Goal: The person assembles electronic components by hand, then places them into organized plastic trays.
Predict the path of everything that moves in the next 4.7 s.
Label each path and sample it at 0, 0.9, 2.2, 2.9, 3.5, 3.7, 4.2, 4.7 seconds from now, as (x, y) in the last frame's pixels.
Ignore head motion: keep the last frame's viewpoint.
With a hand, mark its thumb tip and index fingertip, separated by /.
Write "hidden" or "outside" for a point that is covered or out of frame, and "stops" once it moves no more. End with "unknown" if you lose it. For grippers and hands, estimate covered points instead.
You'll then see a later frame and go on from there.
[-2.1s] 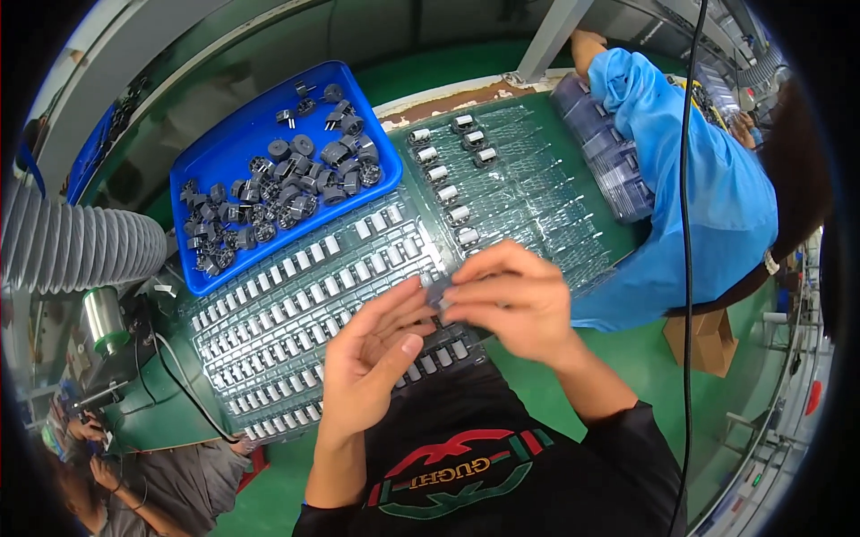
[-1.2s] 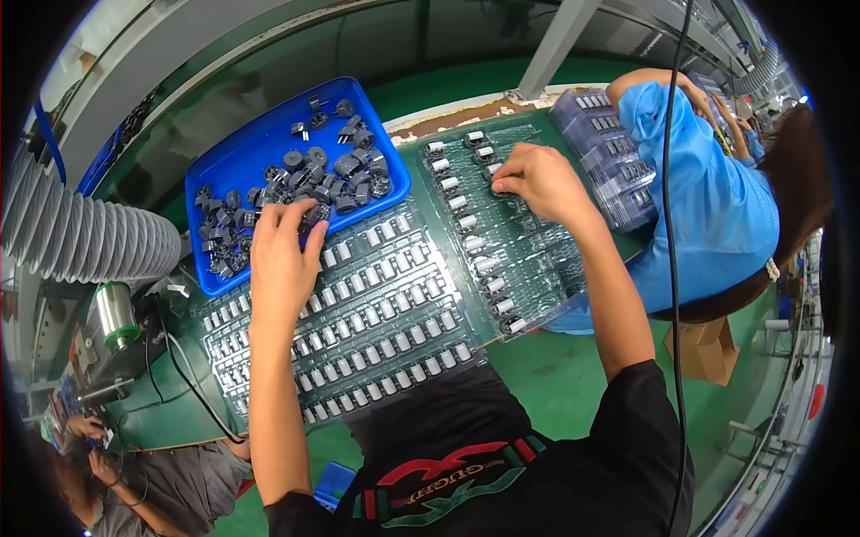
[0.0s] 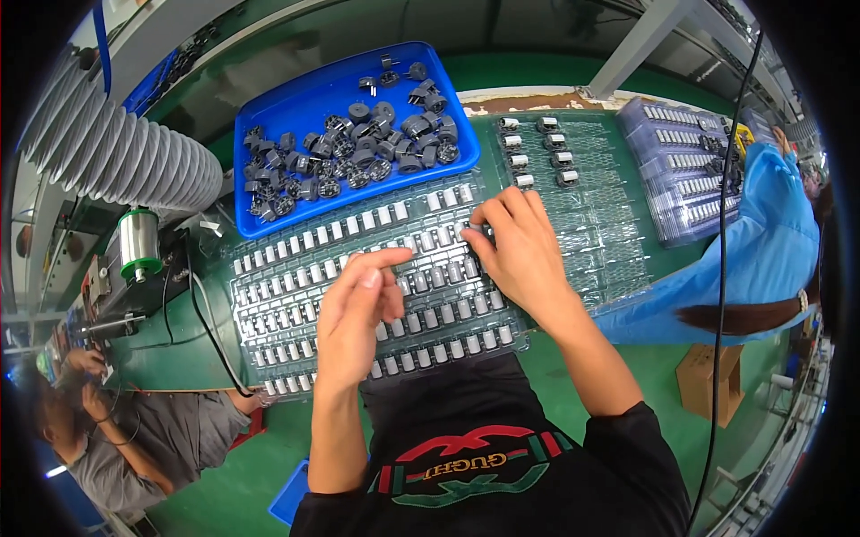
round gray pronged base: hidden (393, 304) (430, 350) (432, 350) (448, 314) (519, 241) (572, 198) (569, 198)
small silver cylindrical component: (473, 231) (429, 320) (443, 359) (443, 360) (528, 260) (545, 237) (575, 195) (572, 196)
left hand: (382, 274)/(401, 254) (402, 331)/(387, 283) (425, 391)/(414, 322) (430, 383)/(420, 326) (429, 324)/(430, 300) (438, 306)/(439, 275) (391, 175)/(392, 157) (409, 163)/(404, 148)
right hand: (474, 235)/(484, 225) (430, 340)/(436, 300) (438, 375)/(445, 337) (441, 370)/(448, 336) (468, 332)/(459, 312) (543, 246)/(539, 232) (576, 192)/(574, 185) (574, 199)/(572, 185)

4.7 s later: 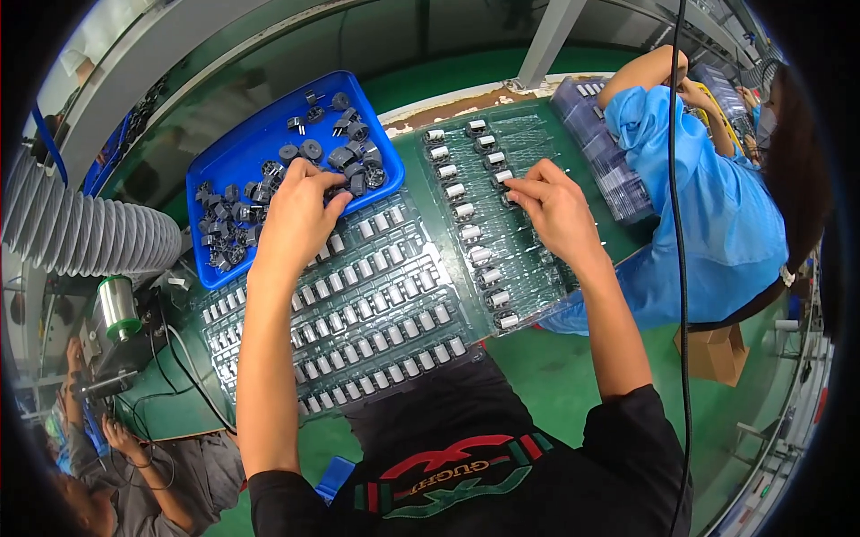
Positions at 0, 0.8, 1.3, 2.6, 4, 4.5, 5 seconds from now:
round gray pronged base: (332, 193) (329, 267) (332, 309) (330, 329) (347, 371) (352, 362) (419, 334)
small silver cylindrical component: hidden hidden hidden (363, 345) (359, 375) (365, 362) (466, 272)
left hand: (343, 195)/(337, 181) (342, 283)/(316, 249) (348, 326)/(324, 288) (300, 340)/(308, 306) (341, 396)/(339, 341) (360, 384)/(342, 336) (416, 356)/(415, 305)
right hand: (515, 198)/(511, 184) (410, 264)/(405, 247) (408, 253)/(408, 245) (371, 364)/(357, 323) (379, 380)/(356, 364) (388, 365)/(364, 347) (443, 345)/(431, 332)

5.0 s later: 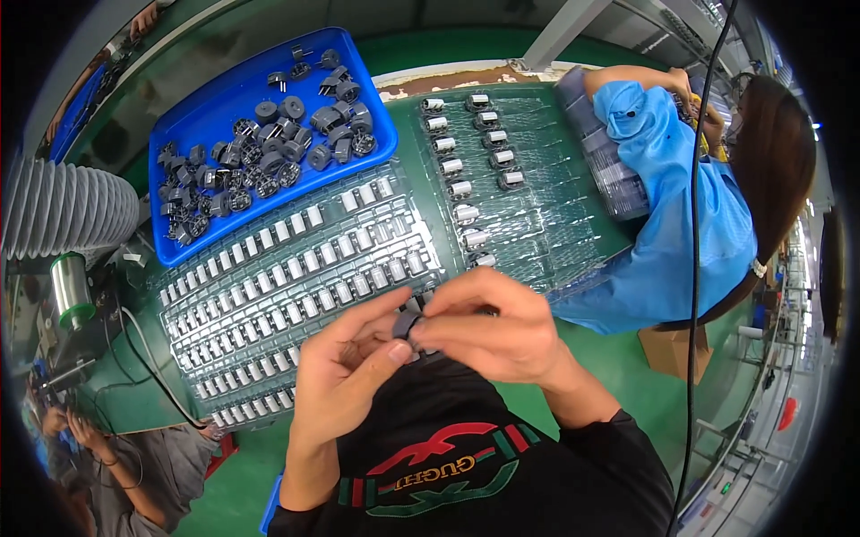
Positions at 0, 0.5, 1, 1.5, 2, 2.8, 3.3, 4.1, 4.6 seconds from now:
round gray pronged base: (408, 325) (518, 201) (516, 202) (505, 205) stops
small silver cylindrical component: (462, 257) (522, 199) (520, 199) (507, 202) stops
round gray pronged base: hidden hidden hidden hidden hidden (285, 158) (328, 323) (346, 349) (350, 341)
small silver cylindrical component: hidden hidden hidden hidden hidden (380, 304) (375, 351) (367, 361) (368, 346)
left hand: (403, 349)/(402, 291) (481, 346)/(485, 316) (480, 343)/(479, 320) (474, 343)/(473, 325) (279, 180)/(282, 142) (294, 167)/(289, 127) (304, 353)/(294, 279) (316, 371)/(328, 316) (329, 365)/(330, 314)
right hand: (435, 337)/(425, 324) (532, 197)/(528, 188) (526, 198)/(521, 187) (522, 204)/(515, 188) (383, 312)/(379, 272) (392, 318)/(383, 308) (379, 364)/(375, 322) (376, 363)/(365, 336) (382, 355)/(370, 337)

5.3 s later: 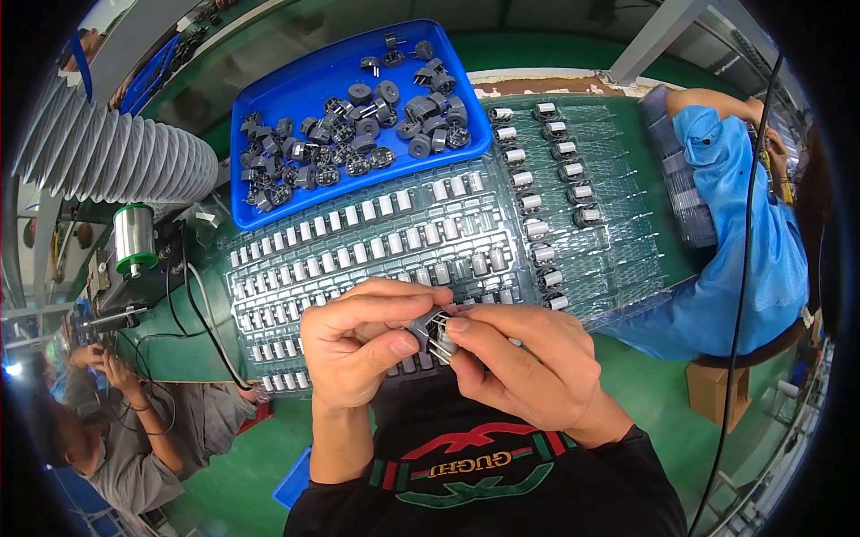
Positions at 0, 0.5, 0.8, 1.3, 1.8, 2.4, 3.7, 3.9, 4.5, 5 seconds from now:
round gray pronged base: (431, 330) (441, 335) (443, 337) (445, 340) (454, 320) (594, 242) stops
small silver cylindrical component: (447, 337) (463, 349) (462, 353) (462, 355) (465, 329) (598, 244) stops
round gray pronged base: hidden hidden hidden hidden hidden hidden hidden (365, 141) (366, 246) (421, 311)
right hand: (464, 345)/(464, 317) (470, 345)/(473, 318) (473, 356)/(472, 332) (474, 355)/(475, 334) (473, 349)/(481, 313) (608, 247)/(606, 233) (468, 288)/(476, 270) (465, 285)/(480, 280) (473, 273)/(479, 267) (449, 354)/(445, 320)

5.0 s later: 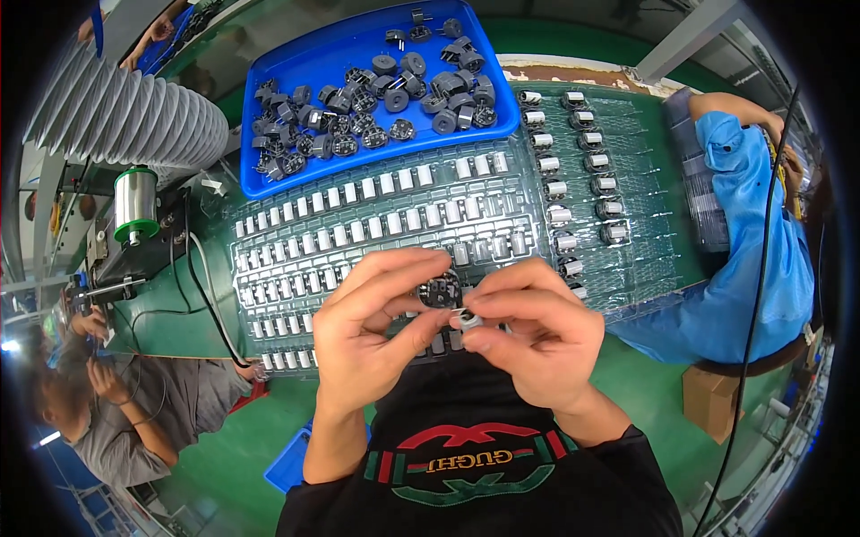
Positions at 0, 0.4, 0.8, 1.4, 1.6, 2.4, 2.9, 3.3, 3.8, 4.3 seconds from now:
round gray pronged base: (439, 291) (419, 276) (435, 295) (444, 328) (446, 330) (465, 324) (448, 354) (450, 345) (445, 354) (454, 351)
small silver cylindrical component: (468, 320) (487, 292) (477, 316) (461, 335) (462, 337) (469, 330) (460, 364) (462, 353) (457, 361) (469, 355)
left hand: (440, 315)/(438, 264) (425, 304)/(412, 244) (406, 317)/(418, 268) (432, 372)/(429, 295) (434, 380)/(432, 301) (463, 356)/(457, 307) (431, 393)/(437, 322) (435, 389)/(441, 320) (437, 393)/(438, 325) (444, 395)/(439, 330)
right hand: (468, 339)/(468, 302) (491, 313)/(480, 265) (470, 338)/(473, 296) (472, 347)/(468, 324) (471, 349)/(468, 327) (486, 352)/(482, 316) (469, 371)/(468, 355) (475, 368)/(473, 351) (477, 368)/(473, 349) (482, 371)/(486, 343)

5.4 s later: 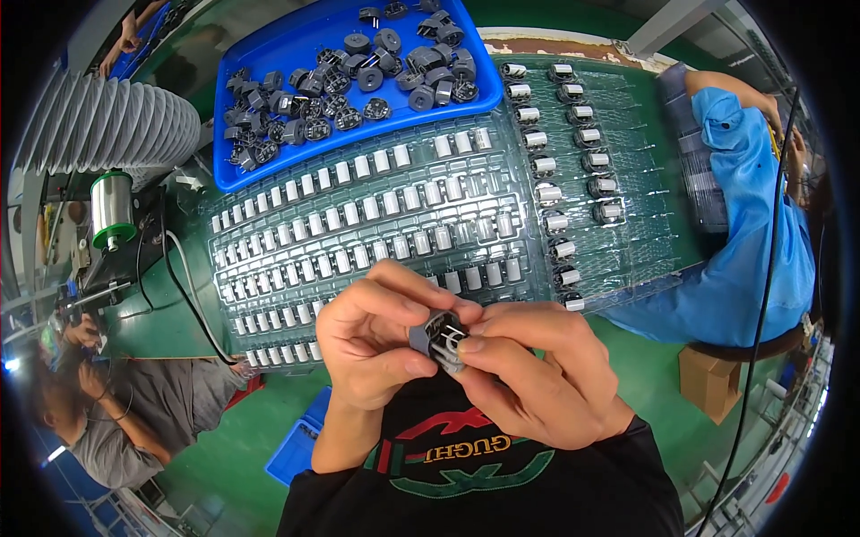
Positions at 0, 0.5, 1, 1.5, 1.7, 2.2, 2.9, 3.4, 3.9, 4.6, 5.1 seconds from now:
round gray pronged base: (437, 336) (434, 353) (441, 352) (440, 345) (439, 309) (612, 244) (607, 240) (611, 240) stops
small silver cylindrical component: (454, 354) (454, 367) (457, 361) (454, 346) (455, 316) (619, 246) (613, 238) stops
round gray pronged base: hidden hidden hidden hidden hidden hidden hidden hidden (395, 86) (409, 242) (416, 274)
left hand: (414, 380)/(412, 313) (409, 394)/(415, 327) (424, 390)/(422, 327) (442, 390)/(435, 327) (439, 337)/(425, 281) (540, 323)/(546, 292) (553, 327)/(561, 282) (374, 160)/(375, 128) (401, 98)/(402, 81) (422, 265)/(402, 206) (437, 305)/(398, 223)
right hand: (460, 358)/(470, 342) (456, 365)/(471, 352) (469, 366)/(475, 341) (479, 356)/(480, 326) (471, 339)/(469, 301) (623, 255)/(621, 240) (615, 246)/(616, 227) (583, 252)/(583, 223) (497, 233)/(508, 223) (461, 308)/(468, 255) (458, 312)/(470, 265)

